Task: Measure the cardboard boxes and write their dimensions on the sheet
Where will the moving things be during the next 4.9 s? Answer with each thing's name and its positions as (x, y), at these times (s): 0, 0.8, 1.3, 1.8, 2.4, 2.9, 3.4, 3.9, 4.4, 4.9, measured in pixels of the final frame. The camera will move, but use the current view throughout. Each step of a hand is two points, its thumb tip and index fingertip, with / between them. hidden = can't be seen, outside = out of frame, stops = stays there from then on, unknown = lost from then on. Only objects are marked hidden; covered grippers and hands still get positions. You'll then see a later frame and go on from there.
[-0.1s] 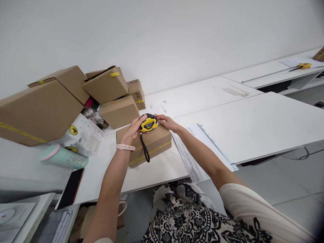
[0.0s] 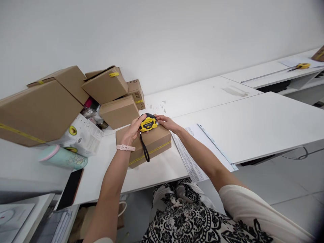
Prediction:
yellow and black tape measure: (148, 123) (146, 123) (105, 142) (97, 150) (92, 151) (93, 150) (93, 149) (91, 157) (135, 191) (157, 183)
left hand: (146, 115)/(150, 117) (150, 125)/(145, 120) (108, 145)/(105, 138) (101, 153)/(99, 144) (96, 154)/(94, 146) (96, 152)/(94, 144) (96, 152)/(95, 144) (94, 158)/(90, 153) (125, 195)/(131, 177) (154, 193)/(147, 162)
right hand: (156, 122)/(154, 122) (156, 122)/(154, 122) (156, 123)/(153, 122) (154, 124)/(153, 124) (154, 123)/(152, 125) (157, 124)/(152, 122) (157, 125)/(153, 122) (157, 121)/(158, 121) (143, 112)/(146, 114) (133, 121)/(135, 122)

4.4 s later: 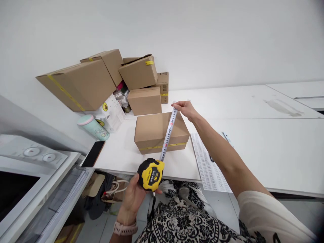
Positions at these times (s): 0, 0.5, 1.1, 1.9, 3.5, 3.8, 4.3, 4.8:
yellow and black tape measure: (151, 174) (172, 174) (171, 176) (170, 178) (152, 178) (173, 180) (185, 192) (185, 193)
left hand: (141, 174)/(147, 160) (172, 182)/(167, 152) (173, 176)/(173, 157) (174, 178)/(173, 158) (140, 180)/(154, 152) (168, 181)/(175, 157) (191, 202)/(187, 169) (193, 205)/(188, 170)
right hand: (172, 104)/(173, 107) (157, 111)/(159, 112) (160, 114)/(161, 116) (160, 114)/(160, 116) (185, 118)/(184, 109) (172, 107)/(167, 109) (166, 113)/(167, 117) (165, 114)/(168, 117)

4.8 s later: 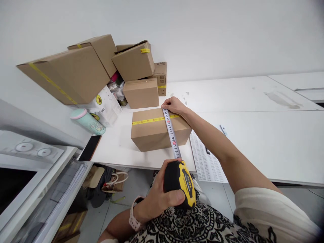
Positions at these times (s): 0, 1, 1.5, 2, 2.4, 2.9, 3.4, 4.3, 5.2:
yellow and black tape measure: (180, 184) (162, 160) (150, 119) (145, 122) stops
pen with black cap: (208, 151) (208, 151) (208, 151) (261, 115) (241, 127) (240, 123) (236, 123) stops
left hand: (184, 198)/(182, 163) (169, 179)/(168, 141) (160, 124)/(157, 110) (196, 149)/(203, 141) (217, 155)/(214, 141) stops
right hand: (161, 107)/(164, 110) (177, 123)/(178, 128) (207, 134)/(210, 136) (231, 124)/(225, 122) (217, 128)/(215, 128) (216, 129)/(220, 132) (216, 131)/(220, 134) stops

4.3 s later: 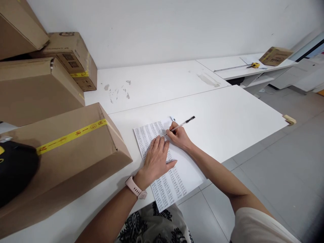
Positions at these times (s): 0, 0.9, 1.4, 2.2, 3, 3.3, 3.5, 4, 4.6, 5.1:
pen with black cap: (180, 126) (181, 125) (181, 125) (182, 124) (181, 125) (181, 124) (181, 124) (180, 124) (180, 124) (177, 141)
right hand: (167, 131)/(171, 133) (167, 131)/(171, 132) (167, 130)/(171, 132) (167, 130)/(172, 131) (168, 130)/(172, 131) (168, 130)/(173, 131) (168, 130)/(172, 131) (169, 130)/(173, 131) (168, 130)/(173, 131) (174, 128)/(165, 128)

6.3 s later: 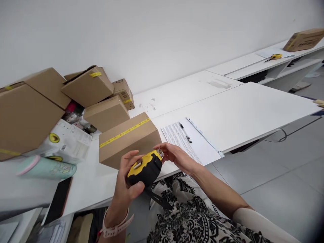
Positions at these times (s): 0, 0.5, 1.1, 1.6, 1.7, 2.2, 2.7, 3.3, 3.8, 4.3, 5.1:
yellow and black tape measure: (145, 169) (110, 162) (110, 178) (102, 167) (105, 166) (104, 165) (102, 167) (95, 173) (92, 178) (92, 176) (91, 180)
cardboard box with yellow tape stripe: (129, 140) (129, 140) (129, 140) (144, 155) stops
left hand: (145, 182)/(136, 153) (97, 172)/(97, 153) (103, 188)/(101, 165) (88, 165)/(98, 159) (93, 163)/(101, 161) (93, 162)/(101, 160) (90, 166)/(101, 160) (79, 172)/(92, 160) (74, 179)/(89, 167) (75, 175)/(90, 164) (74, 180)/(90, 167)
right hand: (165, 143)/(154, 150) (154, 128)/(160, 134) (159, 135)/(161, 138) (160, 130)/(167, 135) (160, 129)/(168, 135) (162, 128)/(168, 133) (160, 129)/(154, 129) (160, 130)/(155, 130) stops

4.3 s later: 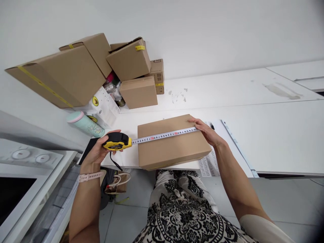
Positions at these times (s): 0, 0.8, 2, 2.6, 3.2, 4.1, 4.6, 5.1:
yellow and black tape measure: (117, 142) (117, 145) (124, 174) (107, 141) (125, 160) (132, 177) (124, 174) (127, 179)
cardboard box with yellow tape stripe: (172, 142) (172, 142) (173, 143) (158, 135) (157, 116) (157, 127) (157, 128) (157, 130)
left hand: (110, 137)/(121, 132) (110, 140)/(120, 135) (109, 173)/(117, 162) (88, 145)/(106, 131) (115, 166)/(124, 150) (125, 177)/(129, 169) (118, 172)/(124, 164) (118, 177)/(126, 167)
right hand: (195, 125)/(188, 121) (195, 125)/(188, 121) (207, 162)/(203, 135) (181, 123)/(184, 117) (175, 102)/(181, 105) (169, 144)/(173, 133) (170, 144)/(174, 135) (167, 112)/(163, 108)

